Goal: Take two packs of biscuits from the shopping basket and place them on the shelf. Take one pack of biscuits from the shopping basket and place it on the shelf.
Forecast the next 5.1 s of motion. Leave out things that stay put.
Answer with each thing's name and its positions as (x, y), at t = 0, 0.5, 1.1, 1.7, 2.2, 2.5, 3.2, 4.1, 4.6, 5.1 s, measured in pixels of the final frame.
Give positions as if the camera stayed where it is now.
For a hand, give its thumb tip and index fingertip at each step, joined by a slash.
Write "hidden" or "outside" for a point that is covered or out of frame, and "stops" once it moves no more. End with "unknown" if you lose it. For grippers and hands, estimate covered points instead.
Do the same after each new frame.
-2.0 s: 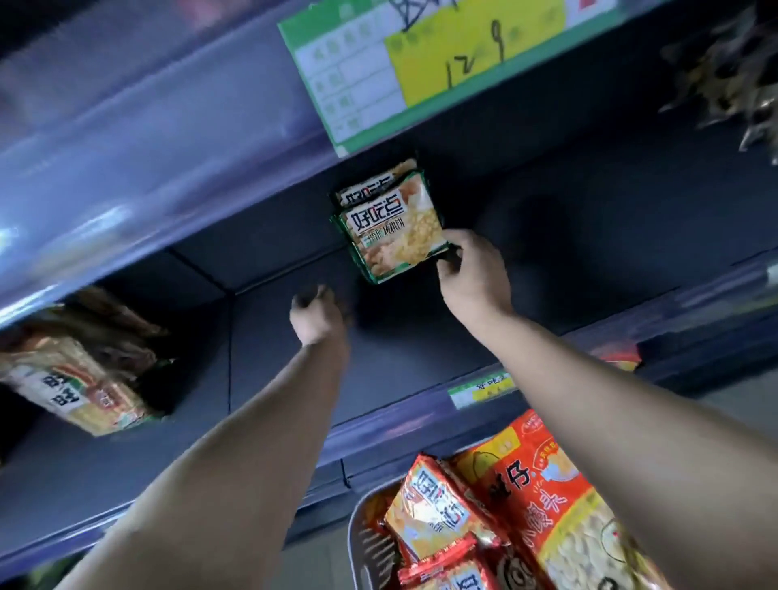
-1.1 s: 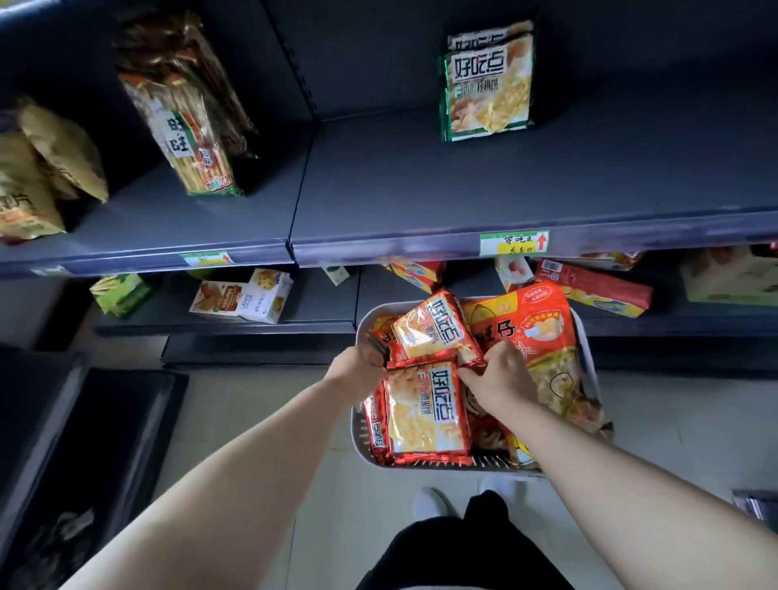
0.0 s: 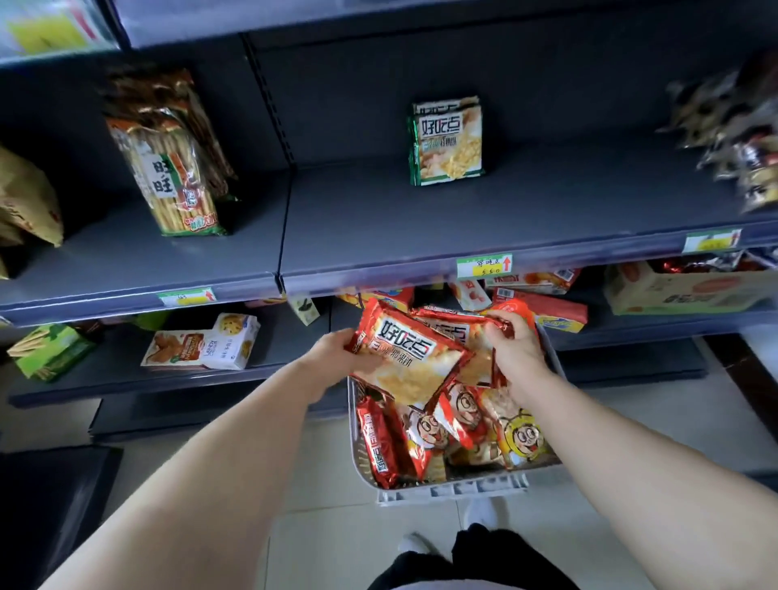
red biscuit pack: (468, 342) (499, 273) (477, 167) (461, 135) stops
red biscuit pack: (408, 355) (421, 288) (422, 216) (481, 207) (479, 220) (477, 180) (479, 160) stops
red biscuit pack: (377, 442) (377, 442) (377, 442) (377, 442) (377, 442) (377, 442) (377, 442) (397, 450) (405, 377) (450, 354)
left hand: (384, 367)/(377, 353) (396, 298)/(392, 291) (411, 215)/(404, 214) (453, 215)/(436, 212) (460, 218)/(449, 231) (463, 188)/(451, 186) (427, 256)/(443, 244) (372, 406)/(366, 403) (394, 328)/(388, 348) (417, 332)/(385, 317)
right hand: (490, 321)/(488, 310) (546, 252)/(545, 244) (508, 139)/(508, 129) (555, 148)/(547, 156) (523, 211)/(531, 202) (514, 183)/(522, 162) (498, 248)/(490, 244) (445, 398)/(431, 392) (410, 391)/(415, 361) (476, 350)/(464, 337)

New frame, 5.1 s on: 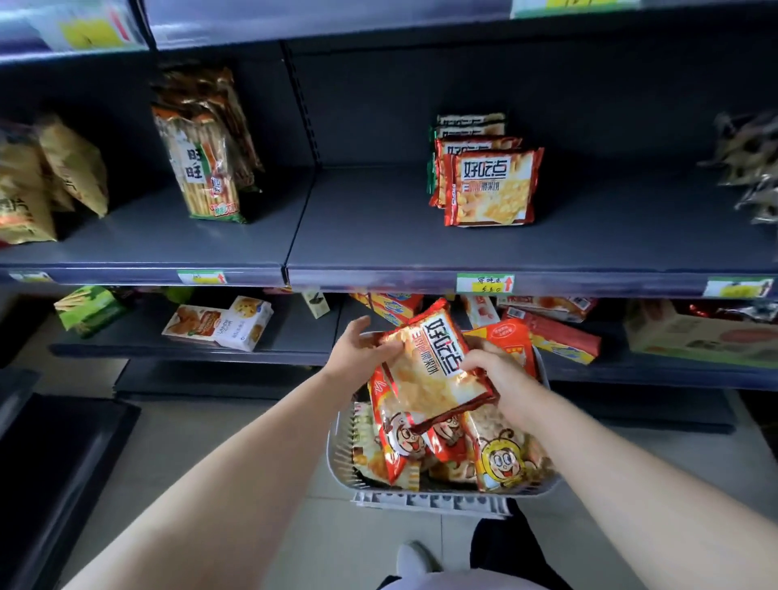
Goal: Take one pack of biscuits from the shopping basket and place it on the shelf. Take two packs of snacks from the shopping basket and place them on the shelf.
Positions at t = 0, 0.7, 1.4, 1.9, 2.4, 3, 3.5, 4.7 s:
red biscuit pack: (432, 366) (472, 212) (468, 218) stops
red snack bag with bee cartoon: (501, 420) (501, 420) (501, 420) (494, 401) (494, 398) (511, 367) (534, 377) (577, 407)
red snack bag with bee cartoon: (418, 358) (418, 358) (418, 358) (418, 358) (418, 358) (438, 385) (458, 404) (455, 405)
left hand: (401, 340)/(376, 321) (447, 213)/(443, 216) (417, 326)/(427, 324) (471, 423)/(472, 432) (500, 408)/(488, 417) (455, 357)/(455, 372) (449, 397)/(439, 385) (440, 415)/(442, 403)
right hand: (457, 366)/(448, 352) (503, 232)/(526, 205) (527, 361)/(520, 352) (551, 413)/(534, 401) (534, 383)/(528, 359) (521, 372)/(529, 357) (554, 385)/(552, 376) (584, 412)/(602, 386)

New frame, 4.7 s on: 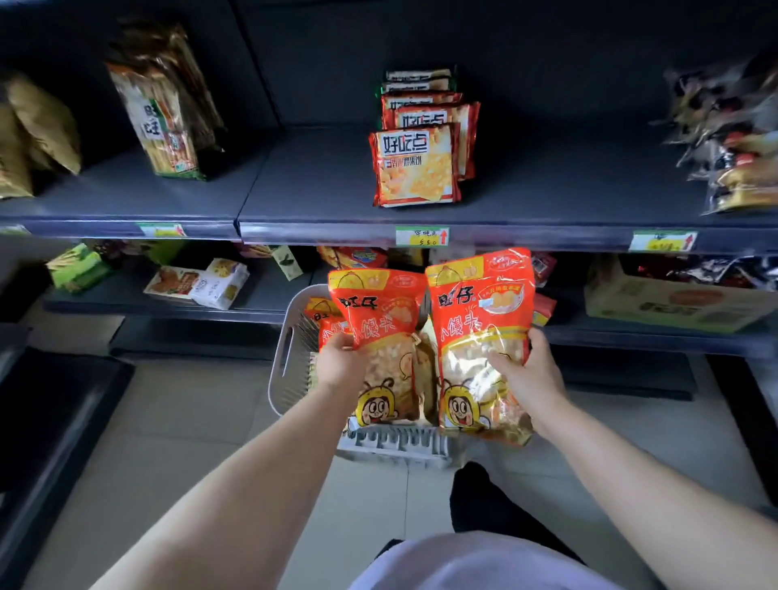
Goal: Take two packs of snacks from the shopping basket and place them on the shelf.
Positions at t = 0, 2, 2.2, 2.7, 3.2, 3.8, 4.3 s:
red snack bag with bee cartoon: (483, 344) hidden outside outside outside outside outside
red snack bag with bee cartoon: (383, 347) hidden outside outside outside outside outside

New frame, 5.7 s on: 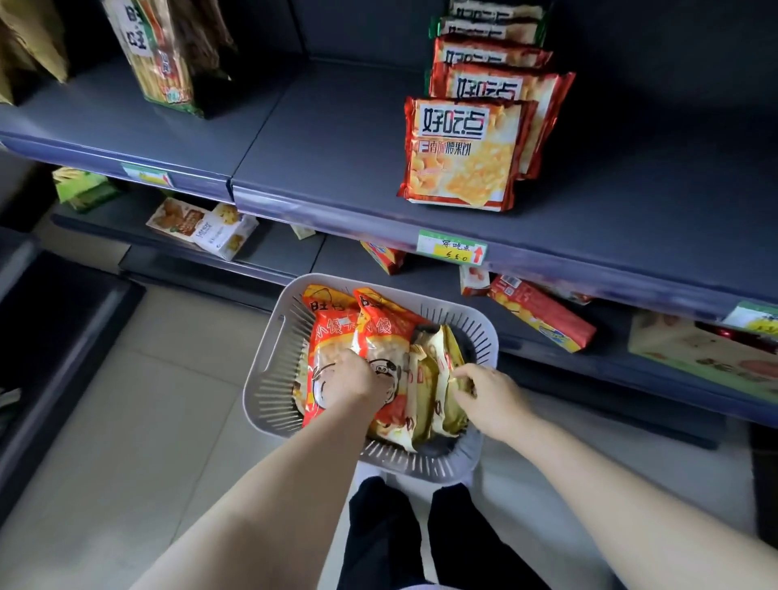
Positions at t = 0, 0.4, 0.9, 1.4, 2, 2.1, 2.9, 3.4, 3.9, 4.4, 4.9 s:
red snack bag with cow cartoon: (387, 362) (387, 362) (381, 385) (435, 383) (446, 393) (448, 403) outside hidden hidden hidden hidden
red snack bag with cow cartoon: (331, 353) (331, 353) (319, 355) (338, 361) (351, 355) (349, 365) outside hidden hidden hidden hidden
left hand: (389, 379)/(346, 361) (361, 382)/(354, 377) (339, 401)/(342, 399) (332, 375)/(324, 372) (345, 369)/(340, 359) (343, 379)/(341, 365) outside unknown
right hand: (455, 385)/(449, 370) (433, 383)/(425, 368) (363, 376)/(395, 380) (417, 389)/(454, 363) (434, 403)/(457, 392) (435, 413)/(459, 402) outside unknown

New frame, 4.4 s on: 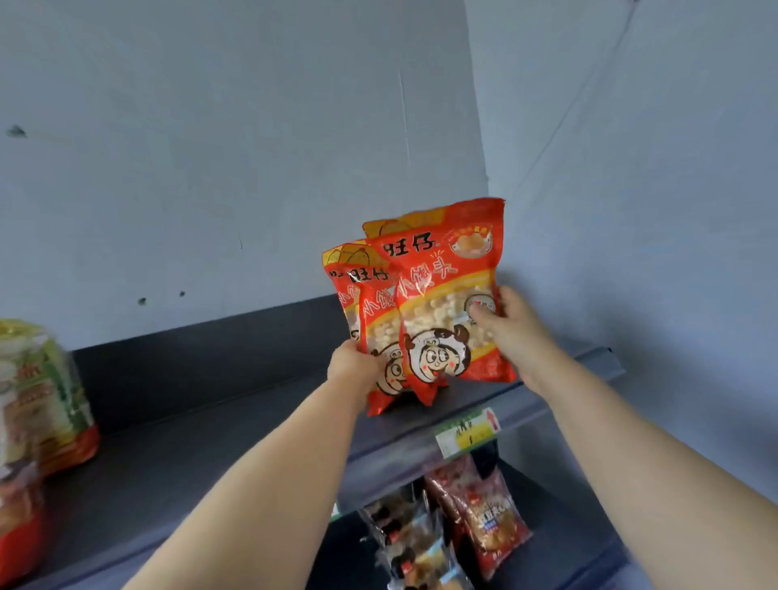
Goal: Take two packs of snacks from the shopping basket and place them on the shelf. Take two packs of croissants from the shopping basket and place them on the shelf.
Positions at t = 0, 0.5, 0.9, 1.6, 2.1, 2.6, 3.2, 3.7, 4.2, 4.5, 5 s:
red snack bag with cow cartoon: (446, 298) (434, 315) (434, 308) (443, 320) stops
left hand: (387, 354)/(376, 347) (372, 347)/(357, 345) (372, 353)/(354, 335) (270, 541)/(281, 483) outside unknown
right hand: (466, 306)/(470, 290) (428, 358)/(446, 292) (411, 353)/(424, 310) (366, 553)/(374, 480) outside outside outside outside outside outside outside

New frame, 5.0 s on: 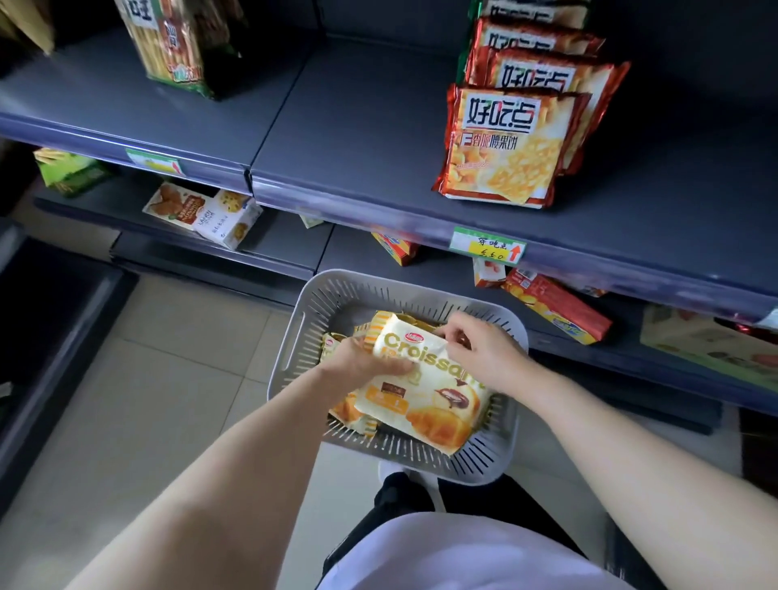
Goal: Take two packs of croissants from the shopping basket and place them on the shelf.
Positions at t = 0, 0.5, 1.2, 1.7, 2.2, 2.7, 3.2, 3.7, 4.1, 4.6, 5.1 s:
yellow croissant pack: (425, 384) (439, 373) (471, 353) (478, 355) (498, 402) (606, 464) outside hidden hidden hidden hidden
yellow croissant pack: (349, 392) (349, 392) (370, 380) (371, 393) (407, 389) (564, 474) hidden hidden hidden hidden hidden
left hand: (416, 373)/(404, 359) (388, 350)/(383, 355) (354, 371)/(364, 340) (376, 349)/(364, 355) (398, 293)/(388, 303) (537, 415)/(496, 365) outside unknown
right hand: (448, 344)/(453, 347) (442, 374)/(471, 356) (480, 364)/(508, 344) (482, 371)/(520, 357) (500, 391)/(516, 402) (635, 475)/(652, 477) outside unknown

